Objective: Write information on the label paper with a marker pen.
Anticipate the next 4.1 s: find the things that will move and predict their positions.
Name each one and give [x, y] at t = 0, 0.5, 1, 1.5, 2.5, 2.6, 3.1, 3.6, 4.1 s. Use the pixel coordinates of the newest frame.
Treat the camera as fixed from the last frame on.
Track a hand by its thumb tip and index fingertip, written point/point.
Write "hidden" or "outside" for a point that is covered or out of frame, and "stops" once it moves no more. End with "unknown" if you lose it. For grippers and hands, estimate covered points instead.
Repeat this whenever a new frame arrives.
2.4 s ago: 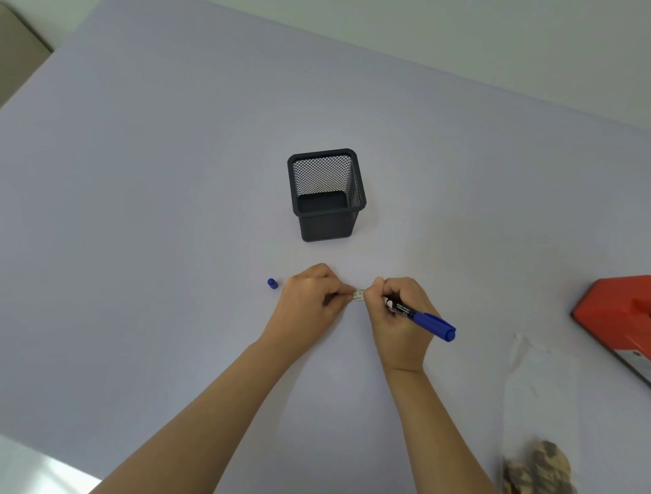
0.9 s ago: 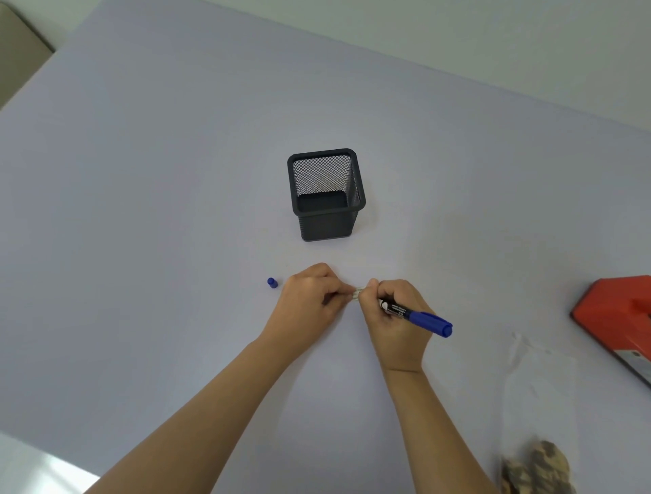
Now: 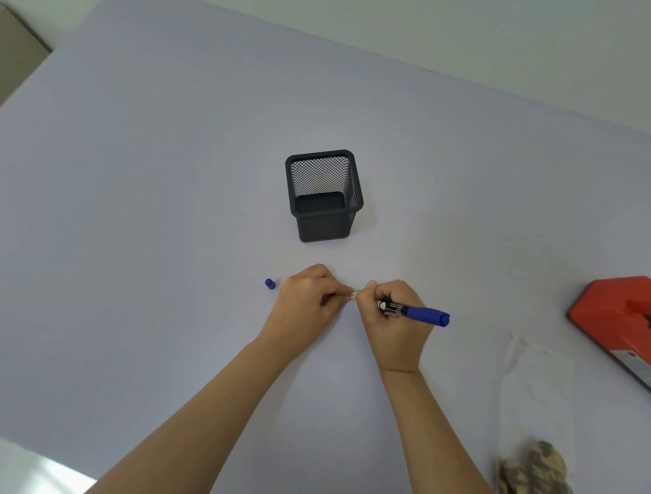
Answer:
blue marker pen: [409, 312] [405, 314] [407, 312] [409, 314] [470, 308] [482, 318] [493, 333] [470, 328] [440, 310]
small blue marker cap: [270, 283] [270, 283] [270, 283] [270, 283] [270, 283] [270, 283] [311, 293] [331, 316] [327, 294]
left hand: [344, 292]/[351, 288] [344, 292]/[352, 288] [345, 292]/[352, 288] [346, 293]/[352, 288] [340, 289]/[347, 284] [322, 286]/[328, 274] [293, 299]/[307, 291] [316, 323]/[324, 320] [294, 291]/[317, 290]
right hand: [373, 281]/[372, 302] [371, 283]/[372, 303] [372, 283]/[373, 302] [376, 281]/[375, 301] [449, 271]/[428, 299] [466, 277]/[433, 306] [467, 290]/[473, 330] [443, 279]/[449, 329] [397, 257]/[412, 312]

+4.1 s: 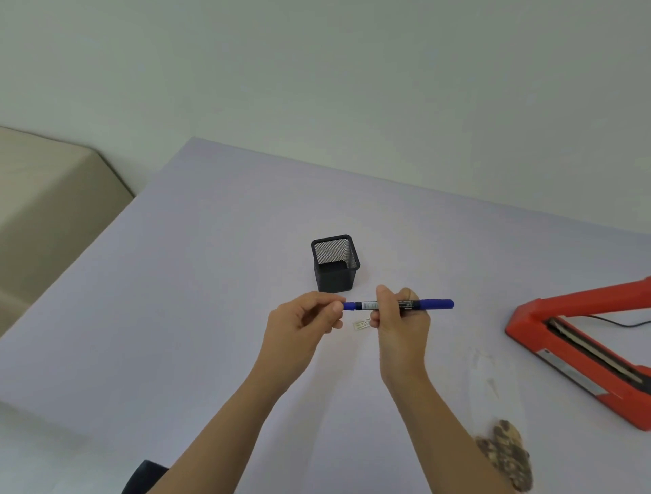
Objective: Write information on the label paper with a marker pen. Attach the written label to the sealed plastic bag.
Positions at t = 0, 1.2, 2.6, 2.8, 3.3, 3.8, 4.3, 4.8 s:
blue marker pen: [401, 305] [333, 261] [341, 255] stops
small written label: [362, 325] [362, 325] [368, 324] [369, 316] [364, 309] [356, 310] [343, 308] [325, 310]
white label backing paper: hidden hidden hidden hidden [366, 311] [359, 313] [356, 311] [351, 327]
left hand: [335, 302]/[346, 299] [312, 261]/[313, 264] [358, 324]/[359, 323] [356, 314]/[358, 312] [356, 309]/[359, 307] [349, 311]/[355, 309] [337, 310]/[341, 312] [318, 311]/[324, 314]
right hand: [380, 285]/[389, 308] [337, 228]/[339, 237] [375, 329]/[375, 326] [379, 320]/[377, 313] [367, 309]/[367, 294] [360, 311]/[360, 296] [362, 310]/[362, 298] [365, 324]/[363, 319]

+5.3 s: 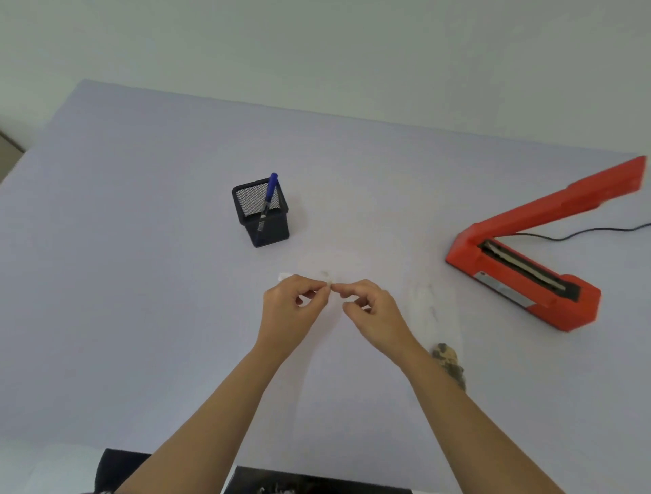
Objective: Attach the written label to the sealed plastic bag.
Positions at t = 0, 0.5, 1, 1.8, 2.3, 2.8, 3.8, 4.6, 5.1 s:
small written label: [329, 279] [404, 312] [441, 318] [433, 319] [437, 321] [433, 320] [431, 321] [431, 319] [405, 275]
clear plastic bag with brown pieces: [440, 342] [440, 342] [440, 342] [440, 342] [440, 342] [440, 342] [440, 342] [434, 349] [404, 303]
left hand: [323, 288]/[329, 286] [387, 317]/[396, 306] [429, 319]/[430, 320] [422, 316]/[420, 318] [433, 323]/[426, 316] [417, 327]/[421, 318] [418, 331]/[419, 316] [414, 326]/[393, 304] [387, 283]/[385, 291]
right hand: [345, 303]/[328, 286] [415, 317]/[413, 320] [452, 321]/[447, 325] [442, 317]/[444, 321] [450, 328]/[441, 321] [451, 335]/[438, 319] [454, 336]/[437, 316] [454, 350]/[467, 326] [413, 326]/[428, 297]

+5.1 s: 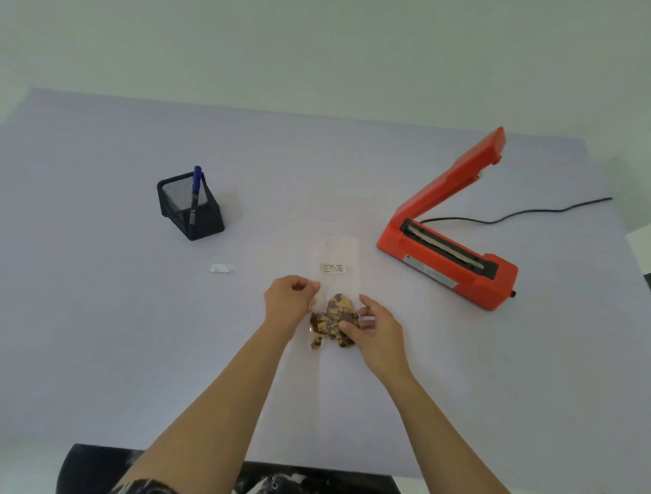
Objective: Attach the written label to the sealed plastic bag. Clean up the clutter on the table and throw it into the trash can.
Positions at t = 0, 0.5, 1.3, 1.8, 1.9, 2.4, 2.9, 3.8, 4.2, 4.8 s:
blue marker pen: [195, 197] [195, 197] [195, 197] [195, 197] [206, 195] [281, 112] [291, 101] [284, 108] stops
small written label: [334, 269] [316, 150] [321, 143] stops
white label backing paper: [222, 268] [222, 268] [222, 268] [222, 268] [222, 268] [222, 268] [222, 268] [231, 278] [229, 276] [18, 370]
clear plastic bag with brown pieces: [336, 297] [314, 174] [318, 161] stops
black mesh pen holder: [191, 206] [191, 206] [191, 206] [191, 206] [203, 201] [277, 125] [286, 115] [280, 115] stops
left hand: [315, 278]/[313, 285] [301, 156]/[298, 163] [293, 131]/[289, 137] [225, 203]/[169, 181] [227, 203]/[176, 179] [292, 125]/[265, 97] [300, 118]/[276, 85] [225, 278]/[229, 270] [224, 277]/[220, 275] [4, 389]/[12, 383]
right hand: [339, 319]/[358, 291] [314, 181]/[335, 168] [318, 166]/[334, 153] [286, 213]/[302, 197] [285, 211]/[301, 196] [287, 212]/[302, 193] [289, 213]/[303, 193] [288, 216]/[302, 197] [287, 215]/[301, 195] [63, 376]/[93, 334]

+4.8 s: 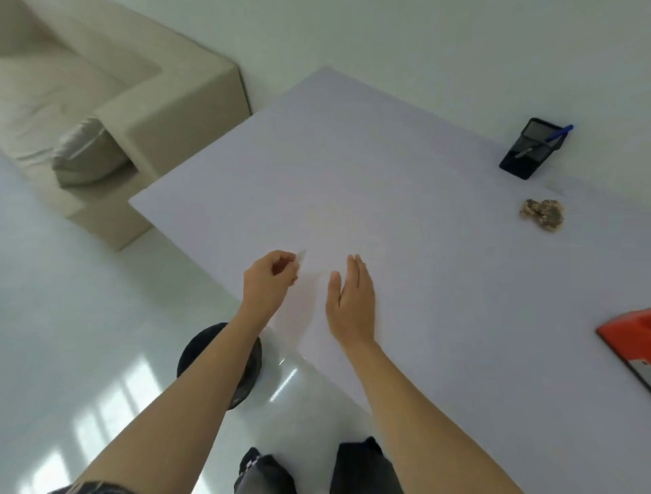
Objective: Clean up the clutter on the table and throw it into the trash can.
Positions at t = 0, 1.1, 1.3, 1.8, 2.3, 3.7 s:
white label backing paper: [300, 256] [215, 359] [215, 361] hidden hidden hidden
red heat sealer: [631, 341] [631, 341] [631, 341] [631, 341] [631, 341] outside
left hand: [288, 263]/[289, 262] [217, 366]/[220, 365] [214, 372]/[215, 376] [124, 308]/[136, 312] [390, 218]/[388, 219] outside
right hand: [327, 277]/[342, 258] [257, 360]/[264, 348] [253, 359]/[262, 346] [171, 306]/[187, 287] [509, 282]/[550, 262] outside

